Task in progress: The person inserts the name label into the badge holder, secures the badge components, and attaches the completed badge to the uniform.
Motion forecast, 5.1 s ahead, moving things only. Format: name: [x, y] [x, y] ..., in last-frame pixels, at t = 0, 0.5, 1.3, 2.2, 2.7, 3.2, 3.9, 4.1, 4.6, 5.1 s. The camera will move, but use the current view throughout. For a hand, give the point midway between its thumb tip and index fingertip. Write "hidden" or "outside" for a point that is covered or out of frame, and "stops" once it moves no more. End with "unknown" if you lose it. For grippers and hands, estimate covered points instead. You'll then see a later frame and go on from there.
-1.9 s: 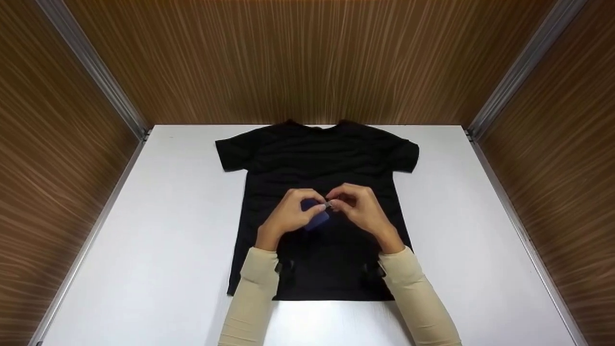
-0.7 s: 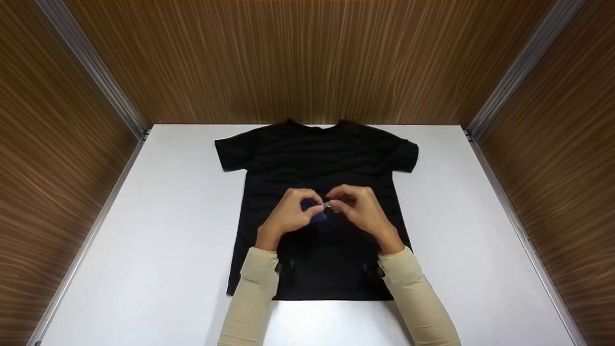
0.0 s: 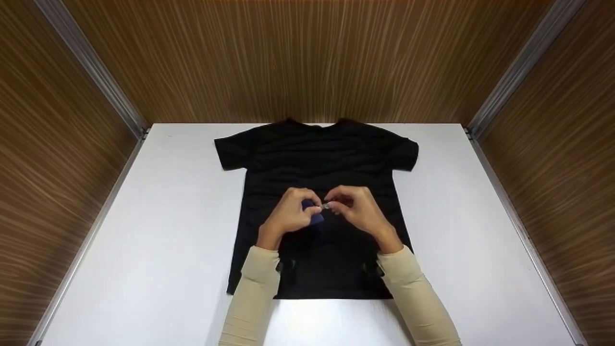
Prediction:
blue badge holder with metal clip: [311, 212] [310, 213] [312, 212] [317, 213] [319, 212] [322, 214] [327, 219] [324, 223] [328, 224] [331, 224]
left hand: [325, 207] [323, 207] [326, 205] [332, 198] [332, 198] [334, 197] [336, 192] stops
right hand: [333, 200] [332, 201] [333, 200] [331, 197] [333, 195] [340, 192] stops

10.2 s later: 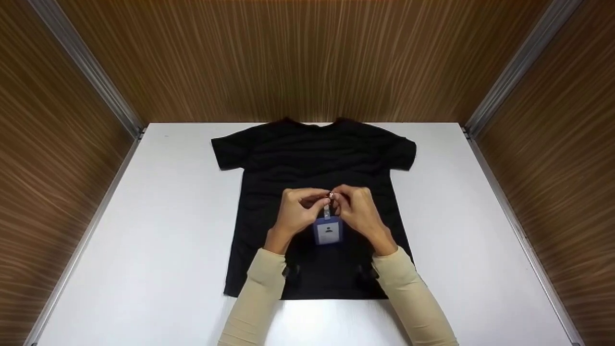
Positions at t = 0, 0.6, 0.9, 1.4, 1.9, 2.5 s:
blue badge holder with metal clip: [328, 228] [325, 226] [325, 225] [318, 220] [311, 199] [317, 191]
left hand: [333, 195] [330, 191] [329, 188] [324, 180] [323, 158] [329, 156]
right hand: [338, 193] [337, 193] [337, 192] [340, 185] [356, 154] [352, 153]

